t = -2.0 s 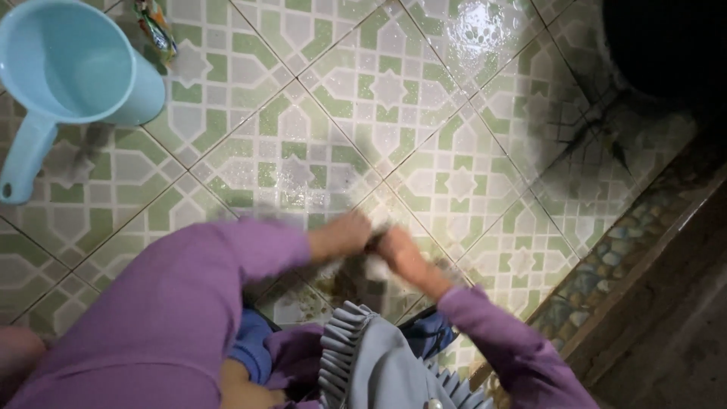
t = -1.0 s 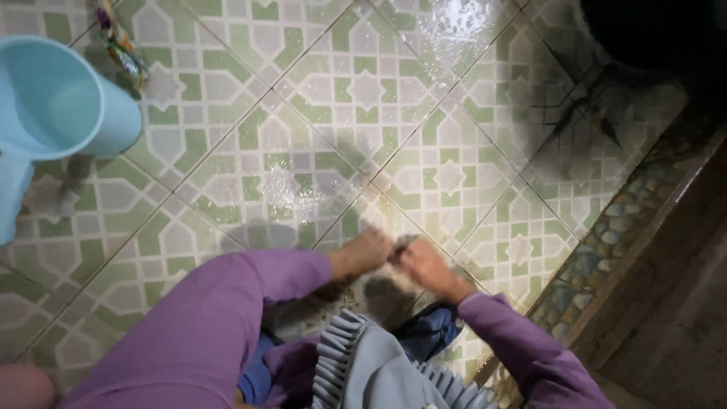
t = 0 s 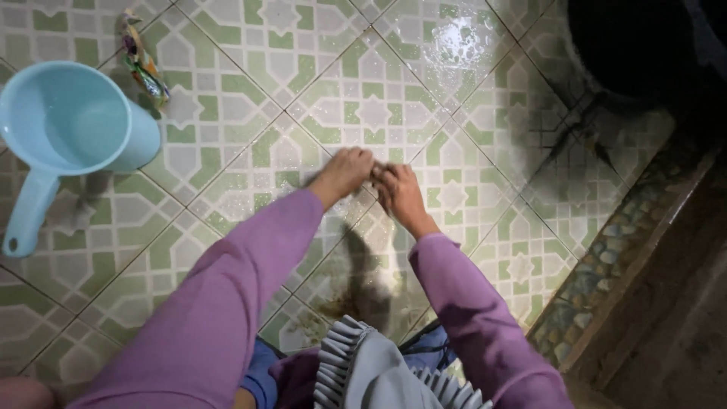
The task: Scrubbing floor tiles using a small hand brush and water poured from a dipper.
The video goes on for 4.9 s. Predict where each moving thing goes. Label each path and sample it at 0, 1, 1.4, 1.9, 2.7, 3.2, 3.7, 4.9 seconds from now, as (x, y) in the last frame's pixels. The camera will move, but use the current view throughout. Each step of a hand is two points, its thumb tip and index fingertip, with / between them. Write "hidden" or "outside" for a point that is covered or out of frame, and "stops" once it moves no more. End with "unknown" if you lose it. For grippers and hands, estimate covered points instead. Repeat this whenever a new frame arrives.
small wooden scrub brush: (376, 170) (396, 228) (396, 231) (427, 205) (446, 249) (457, 181) (441, 290) (363, 135)
left hand: (360, 170)/(361, 171) (387, 225)/(383, 223) (389, 230)/(381, 225) (416, 206)/(413, 202) (430, 253)/(430, 245) (444, 186)/(445, 179) (418, 300)/(421, 294) (353, 135)/(358, 130)
right hand: (374, 185)/(373, 172) (394, 241)/(398, 232) (391, 243)/(397, 233) (424, 218)/(429, 212) (447, 258)/(447, 247) (460, 192)/(464, 188) (453, 303)/(453, 301) (367, 146)/(365, 136)

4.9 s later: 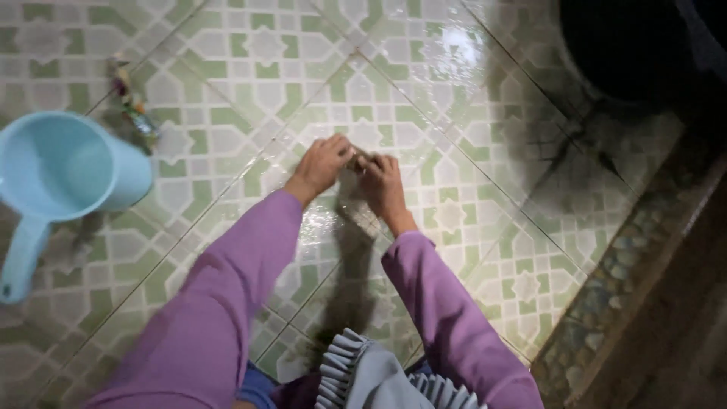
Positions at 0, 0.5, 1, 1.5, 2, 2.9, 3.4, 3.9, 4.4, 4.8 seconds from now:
small wooden scrub brush: (357, 159) (298, 175) (284, 181) (290, 185) (299, 177) (221, 184) (264, 217) (295, 205) (382, 171) (395, 172)
light blue plastic water dipper: (66, 168) (66, 168) (66, 168) (66, 168) (66, 168) (99, 158) (196, 193) (260, 152) (370, 104) (373, 115)
crumpled colorful detergent packet: (134, 107) (134, 107) (134, 107) (230, 119) (273, 138) (288, 125) stops
left hand: (347, 159)/(352, 154) (287, 179)/(291, 175) (174, 120)/(169, 102) (252, 151)/(253, 147) (264, 179)/(269, 173) (76, 206)/(69, 191) (155, 227)/(137, 169) (222, 177)/(237, 116) (330, 114)/(333, 53) (343, 129)/(343, 78)
right hand: (361, 170)/(358, 161) (302, 192)/(296, 177) (292, 203)/(287, 183) (297, 208)/(293, 187) (302, 198)/(304, 177) (223, 185)/(225, 163) (257, 189)/(255, 184) (302, 181)/(294, 172) (393, 161)/(380, 154) (406, 156)/(401, 148)

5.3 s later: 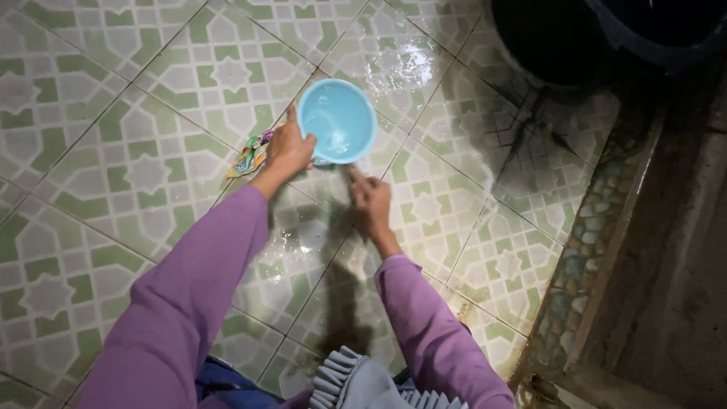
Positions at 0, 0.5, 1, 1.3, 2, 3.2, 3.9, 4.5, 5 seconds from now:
small wooden scrub brush: (358, 182) (324, 191) (314, 205) (277, 220) (240, 235) (181, 266) (258, 269) (277, 302) (306, 273)
light blue plastic water dipper: (336, 122) (306, 114) stops
left hand: (309, 140)/(291, 110) (285, 115)/(252, 80) (299, 220)/(311, 199) (264, 231)/(270, 221) (234, 244)/(237, 231) (188, 280)/(181, 267) (257, 281)/(248, 265) (282, 322)/(277, 308) (302, 272)/(298, 276)
right hand: (354, 185)/(349, 170) (332, 211)/(322, 193) (315, 220)/(307, 210) (286, 230)/(269, 226) (251, 239)/(229, 238) (189, 271)/(167, 275) (249, 273)/(261, 269) (283, 313)/(273, 310) (310, 282)/(301, 274)

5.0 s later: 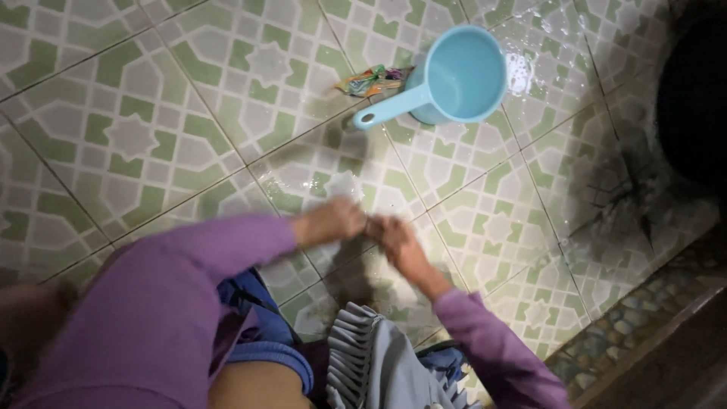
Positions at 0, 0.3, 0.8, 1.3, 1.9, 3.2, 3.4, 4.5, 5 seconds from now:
small wooden scrub brush: (369, 226) (388, 227) (417, 259) (448, 238) (493, 237) (541, 257) (514, 294) (548, 202) (531, 185)
left hand: (363, 223)/(357, 224) (378, 227)/(381, 221) (409, 263)/(403, 261) (431, 238)/(429, 236) (473, 235)/(480, 231) (529, 255)/(536, 250) (491, 289)/(506, 287) (528, 208)/(546, 197) (504, 192)/(527, 177)
right hand: (374, 237)/(368, 226) (402, 239)/(388, 227) (415, 278)/(412, 271) (458, 250)/(459, 251) (503, 249)/(494, 245) (534, 267)/(536, 256) (506, 304)/(513, 292) (537, 213)/(546, 202) (525, 197)/(531, 185)

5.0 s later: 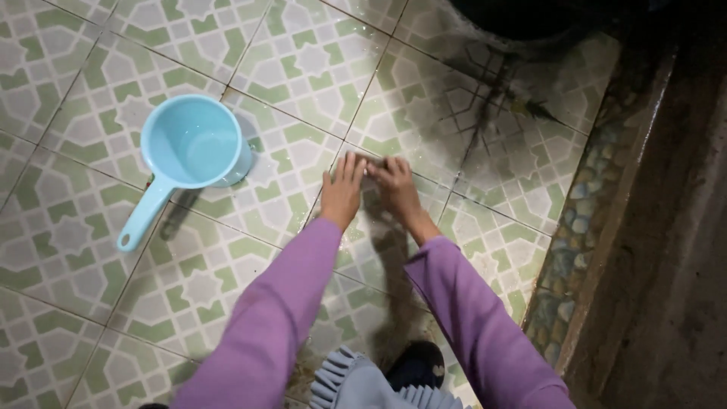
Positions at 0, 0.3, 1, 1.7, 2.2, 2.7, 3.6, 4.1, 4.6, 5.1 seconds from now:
small wooden scrub brush: (371, 165) (353, 211) (314, 231) (250, 278) (174, 289) (103, 257) (83, 357) (17, 354) outside (19, 295)
left hand: (354, 186)/(365, 160) (337, 241)/(348, 212) (301, 263)/(309, 234) (250, 305)/(260, 278) (183, 312)/(179, 288) (109, 272)/(96, 253) (118, 374)/(92, 363) (49, 367)/(15, 359) outside (37, 321)/(2, 304)
right hand: (375, 178)/(368, 167) (363, 227)/(353, 214) (322, 244)/(310, 237) (259, 291)/(244, 290) (197, 296)/(174, 297) (137, 264)/(114, 253) (114, 349)/(86, 366) (41, 345)/(25, 360) outside (68, 281)/(26, 290)

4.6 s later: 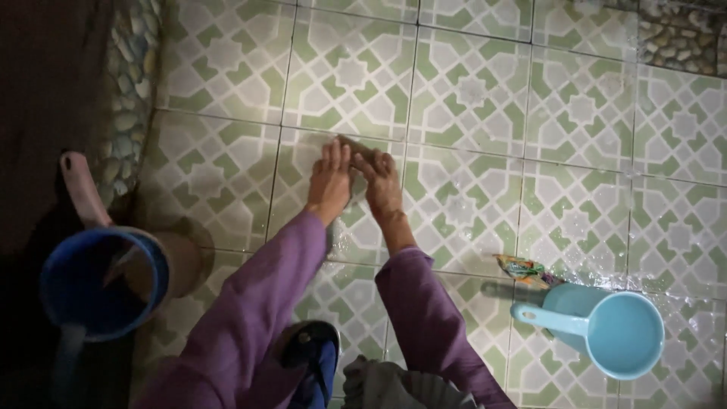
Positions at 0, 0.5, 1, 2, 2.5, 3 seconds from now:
small wooden scrub brush: (359, 152) (403, 198) (444, 242) (488, 272) (481, 337) (484, 347)
crumpled colorful detergent packet: (526, 269) (526, 269) (526, 269) (526, 269) (526, 269) (542, 280)
left hand: (352, 172)/(346, 146) (381, 216)/(392, 189) (419, 248)/(447, 227) (469, 286)/(480, 262) (469, 323)/(453, 319) (522, 291)/(544, 277)
right hand: (370, 173)/(354, 157) (412, 217)/(401, 194) (446, 272)/(445, 249) (485, 287)/(489, 270) (469, 344)/(470, 329) (507, 352)/(503, 335)

